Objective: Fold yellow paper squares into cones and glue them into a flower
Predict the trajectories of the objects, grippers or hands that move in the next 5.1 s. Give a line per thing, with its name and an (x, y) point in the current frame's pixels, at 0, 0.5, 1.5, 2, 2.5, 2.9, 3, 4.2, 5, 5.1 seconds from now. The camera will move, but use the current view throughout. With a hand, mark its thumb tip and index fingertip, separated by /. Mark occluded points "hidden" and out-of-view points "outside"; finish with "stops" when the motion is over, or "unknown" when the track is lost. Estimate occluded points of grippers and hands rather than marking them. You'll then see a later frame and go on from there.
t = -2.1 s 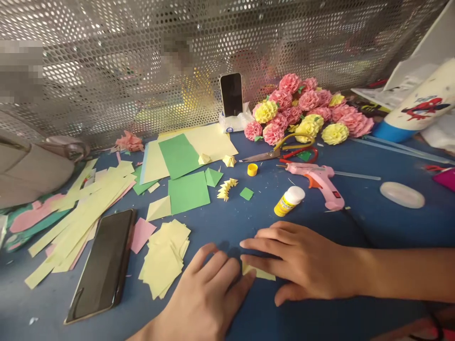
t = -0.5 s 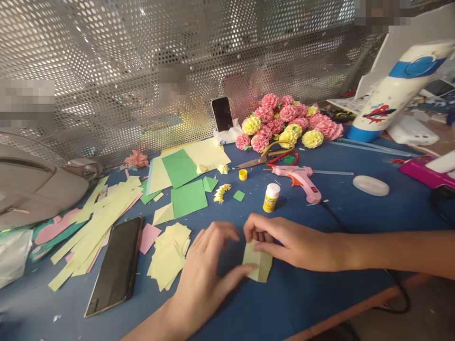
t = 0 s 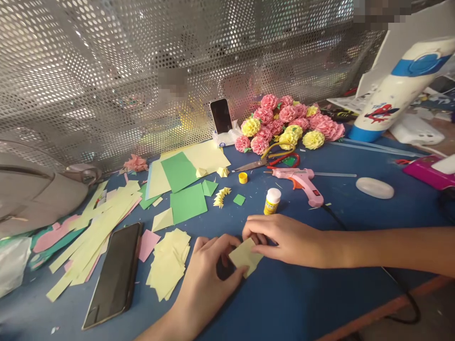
small yellow paper square: (245, 257) (243, 259) (240, 260) (240, 256) (245, 263) (243, 269) (244, 269) (248, 276) (243, 268) (241, 262)
left hand: (240, 263)/(242, 255) (228, 248)/(234, 252) (216, 259)/(229, 256) (235, 259)/(230, 258) (235, 260)/(234, 262) (227, 258)/(239, 264) (229, 264)/(240, 268) (226, 280)/(244, 273) (216, 282)/(243, 280) (219, 281)/(245, 273)
right hand: (258, 248)/(253, 247) (248, 246)/(249, 250) (255, 264)/(253, 255) (248, 256)/(254, 256) (253, 255)/(261, 254) (258, 264)/(247, 267) (260, 266)/(248, 268) (250, 297)/(229, 266) (251, 263)/(257, 255) (247, 253)/(257, 254)

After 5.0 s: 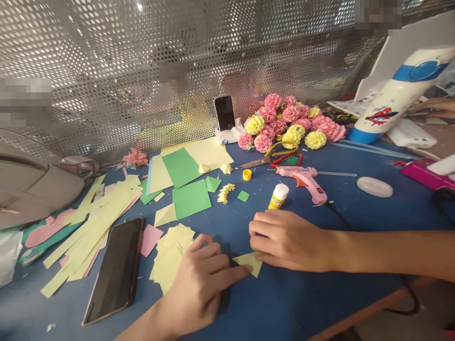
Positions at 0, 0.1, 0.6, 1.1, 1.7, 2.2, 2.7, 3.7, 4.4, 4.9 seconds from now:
small yellow paper square: (250, 262) (247, 257) (247, 246) (249, 250) (248, 250) (248, 250) (253, 256) (251, 250) (247, 245) (250, 246)
left hand: (224, 276)/(250, 274) (227, 275)/(252, 267) (236, 275)/(250, 259) (238, 284)/(251, 264) (233, 268)/(249, 255) (246, 297)/(257, 272) (237, 274)/(252, 257) (234, 268)/(246, 256) (236, 280)/(252, 259) (239, 284)/(255, 262)
right hand: (257, 258)/(263, 250) (253, 248)/(263, 249) (256, 259)/(263, 250) (255, 261)/(264, 252) (261, 274)/(256, 257) (258, 244)/(254, 252) (247, 248)/(250, 252) (260, 249)/(256, 251) (257, 243)/(263, 249) (246, 243)/(253, 241)

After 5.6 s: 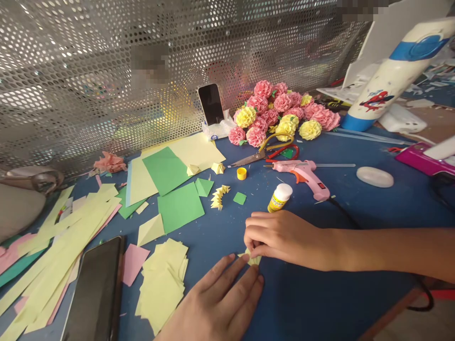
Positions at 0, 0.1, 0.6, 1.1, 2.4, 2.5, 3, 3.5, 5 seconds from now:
small yellow paper square: (252, 259) (253, 258) (253, 261) (254, 260) (250, 255) (251, 254) (249, 269) (259, 269) (259, 269)
left hand: (249, 315)/(263, 282) (250, 313)/(264, 282) (248, 308)/(260, 276) (250, 297)/(261, 270) (253, 311)/(265, 281) (253, 313)/(266, 282) (227, 305)/(243, 292) (252, 321)/(266, 286) (250, 318)/(261, 291)
right hand: (247, 250)/(255, 251) (247, 250)/(255, 251) (253, 257)/(257, 256) (251, 255)/(255, 254) (269, 251)/(262, 255) (264, 249)/(260, 255) (258, 266)/(265, 271) (261, 262)/(255, 250) (267, 279)/(272, 267)

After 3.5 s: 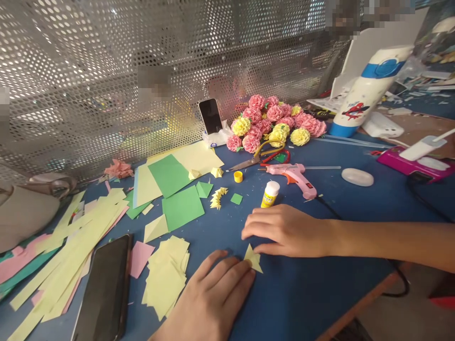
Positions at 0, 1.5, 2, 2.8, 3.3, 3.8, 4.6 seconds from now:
small yellow paper square: (252, 259) (253, 259) (248, 251) stops
left hand: (245, 300)/(258, 273) (244, 299)/(254, 278) (245, 303)/(257, 277) (251, 321)/(262, 277) (247, 298)/(263, 272) (250, 285)/(263, 272) (256, 317)/(267, 278)
right hand: (254, 253)/(249, 243) (260, 268)/(265, 258) (256, 245)/(262, 253) (250, 244)/(253, 248) (259, 256)/(259, 259) (268, 252)/(267, 263) (248, 250)/(246, 250)

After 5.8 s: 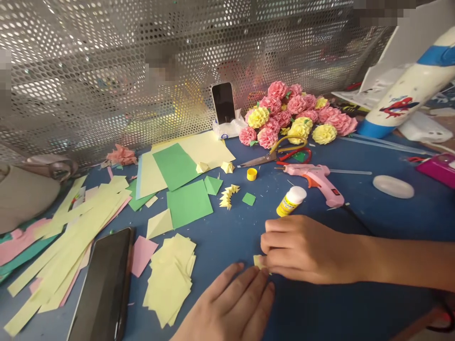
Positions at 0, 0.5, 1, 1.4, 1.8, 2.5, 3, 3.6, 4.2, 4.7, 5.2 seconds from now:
small yellow paper square: (260, 262) (260, 263) (265, 269) (259, 261) (261, 263) (266, 259) (266, 260) (269, 268) (269, 271) (269, 267) (269, 262)
yellow glue stick: (291, 202) (291, 202) (291, 202) (291, 202) (291, 202) (294, 225) (273, 240) (277, 249) (272, 250) (283, 256) (326, 206)
left hand: (264, 322)/(273, 289) (265, 328)/(274, 289) (269, 331)/(276, 290) (263, 325)/(274, 290) (268, 333)/(277, 289) (252, 318)/(280, 284) (255, 319)/(278, 284) (255, 319)/(278, 285) (252, 319)/(278, 286) (249, 319)/(279, 285) (254, 308)/(276, 287)
right hand: (271, 264)/(276, 268) (261, 257)/(257, 259) (255, 264)/(263, 266) (272, 270)/(272, 270) (308, 261)/(298, 261) (291, 231)/(266, 212) (262, 260)/(271, 246) (260, 263)/(275, 250) (260, 265)/(274, 254) (267, 271)/(282, 259) (342, 213)/(326, 202)

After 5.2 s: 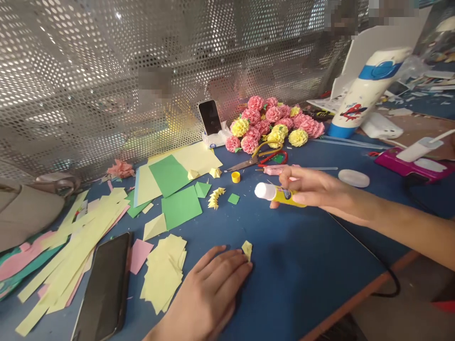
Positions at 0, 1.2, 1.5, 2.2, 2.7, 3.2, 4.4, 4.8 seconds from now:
small yellow paper square: (247, 249) (266, 250) (285, 257) (286, 254) (282, 257) (280, 258) (272, 230) (255, 223)
yellow glue stick: (280, 195) (268, 188) stops
chain of yellow paper cones: (215, 197) (215, 197) (215, 197) (215, 197) (219, 201) (231, 204) (228, 202) (229, 206)
small green paper square: (233, 199) (233, 199) (233, 199) (233, 199) (233, 199) (247, 200) stops
left hand: (233, 287)/(252, 269) (267, 241)/(258, 222) (286, 253)/(271, 225) (213, 204)/(220, 185) (215, 201)/(226, 194) (224, 209)/(239, 194) (227, 204)/(228, 198) (224, 212)/(226, 202)
right hand: (289, 199)/(283, 192) (285, 211)/(282, 201) (286, 255)/(280, 248) (288, 259)/(287, 255) (286, 262)/(283, 255) (285, 261)/(282, 257) (275, 236)/(273, 232) (256, 231)/(255, 225)

